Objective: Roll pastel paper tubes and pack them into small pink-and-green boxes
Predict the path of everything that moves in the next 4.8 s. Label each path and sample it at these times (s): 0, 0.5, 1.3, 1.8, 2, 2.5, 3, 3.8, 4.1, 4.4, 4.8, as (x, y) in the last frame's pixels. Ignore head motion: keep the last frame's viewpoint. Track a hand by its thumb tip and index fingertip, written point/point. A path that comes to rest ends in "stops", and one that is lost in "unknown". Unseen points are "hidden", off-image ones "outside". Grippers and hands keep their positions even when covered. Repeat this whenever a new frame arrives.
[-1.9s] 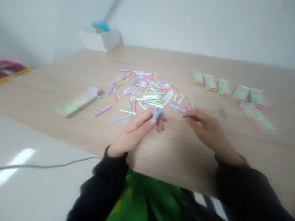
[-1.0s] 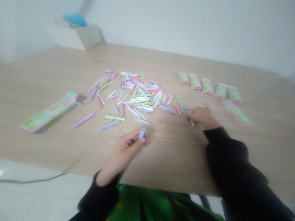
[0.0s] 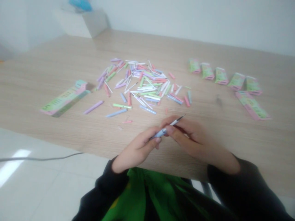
blue pen rear barrel: (159, 134) (154, 134) (110, 127) (115, 125) (115, 126) (117, 126) stops
white pen refill: (171, 125) (159, 131) (112, 115) (118, 115) (117, 115) (119, 115) (121, 115) stops
blue pen front barrel: (151, 100) (151, 100) (151, 100) (151, 100) (152, 99) (154, 95) (157, 91) hidden hidden hidden hidden
left hand: (161, 137)/(164, 141) (161, 133)/(166, 130) (113, 117)/(114, 128) (118, 118)/(118, 129) (118, 117)/(119, 128) (120, 118)/(120, 129) (120, 118)/(121, 129) (120, 119)/(120, 131) (121, 119)/(121, 130) (121, 120)/(121, 131) (121, 121)/(120, 132)
right hand: (165, 129)/(162, 134) (157, 127)/(158, 138) (164, 92)/(159, 94) (156, 98)/(156, 101) (157, 98)/(157, 100) (150, 102)/(153, 105) (156, 94)/(149, 92) (194, 98)/(186, 99) (175, 99)/(170, 100) (169, 100)/(169, 103) (167, 100)/(164, 100)

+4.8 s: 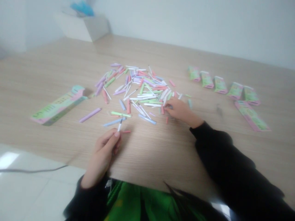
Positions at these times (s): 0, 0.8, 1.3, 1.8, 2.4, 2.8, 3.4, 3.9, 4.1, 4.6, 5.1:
blue pen rear barrel: (116, 139) (124, 139) (140, 143) (140, 142) (141, 141) (141, 144) (140, 151) (150, 154) (150, 152) (160, 151) (158, 158)
white pen refill: (119, 127) (128, 129) (148, 135) (149, 133) (150, 134) (152, 137) (153, 143) hidden hidden hidden hidden
blue pen front barrel: hidden hidden (179, 120) (179, 120) (188, 130) (193, 133) (172, 133) (168, 141) (171, 142) (181, 145) (181, 142)
left hand: (120, 132)/(118, 144) (129, 133)/(126, 146) (146, 139)/(143, 152) (147, 137)/(145, 150) (148, 138)/(143, 151) (149, 141)/(145, 153) (151, 147)/(149, 158) (158, 159)/(164, 161) (159, 156)/(162, 161) (168, 157)/(166, 154) (167, 145)/(173, 161)
right hand: (168, 108)/(164, 108) (167, 107)/(165, 111) (161, 125)/(162, 129) (166, 128)/(157, 116) (180, 130)/(174, 120) (175, 133)/(183, 136) (161, 136)/(164, 139) (155, 148)/(161, 146) (159, 148)/(162, 147) (168, 152)/(170, 151) (170, 146)/(172, 148)

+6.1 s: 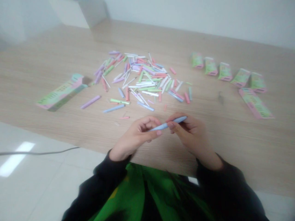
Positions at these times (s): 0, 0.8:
left hand: (165, 130)/(163, 128) (161, 124)/(159, 138)

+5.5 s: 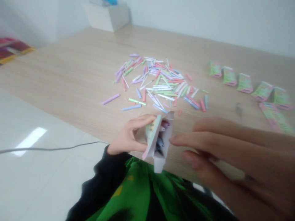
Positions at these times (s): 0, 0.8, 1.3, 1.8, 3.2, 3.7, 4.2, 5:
pink-and-green pen box: hidden (158, 142) (159, 145) (157, 145) (158, 143) (166, 142) (177, 141) (183, 139)
right hand: (181, 145)/(167, 150) (172, 165)/(157, 171) (171, 164)/(163, 170) (173, 162)/(160, 156) (174, 148)/(184, 161) (183, 140)/(182, 133) (187, 144)/(183, 135) (189, 145)/(184, 146)

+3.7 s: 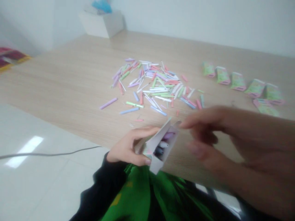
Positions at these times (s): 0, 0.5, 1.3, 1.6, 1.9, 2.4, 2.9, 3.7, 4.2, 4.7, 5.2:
pink-and-green pen box: (165, 143) (175, 142) (180, 139) (181, 137) (183, 139) (186, 138) (181, 139) (177, 144) (171, 147) (172, 143) (173, 140)
right hand: (179, 140)/(178, 133) (186, 144)/(181, 135) (188, 144)/(182, 146) (190, 137)/(193, 122) (194, 136)/(187, 133) (193, 133)/(185, 130) (191, 134)/(185, 132) (181, 140)/(176, 135) (180, 142)/(175, 141) (184, 151)/(177, 141) (182, 149)/(186, 142)

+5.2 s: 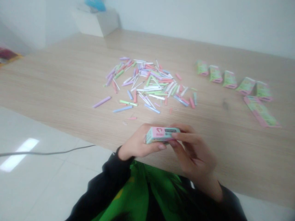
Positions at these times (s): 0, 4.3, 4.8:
pink-and-green pen box: (162, 135) (197, 141) (197, 141)
pink-and-green pen box: (202, 68) (202, 68) (198, 62)
right hand: (171, 144)/(172, 137) (213, 78)/(216, 75) (196, 67)/(201, 63)

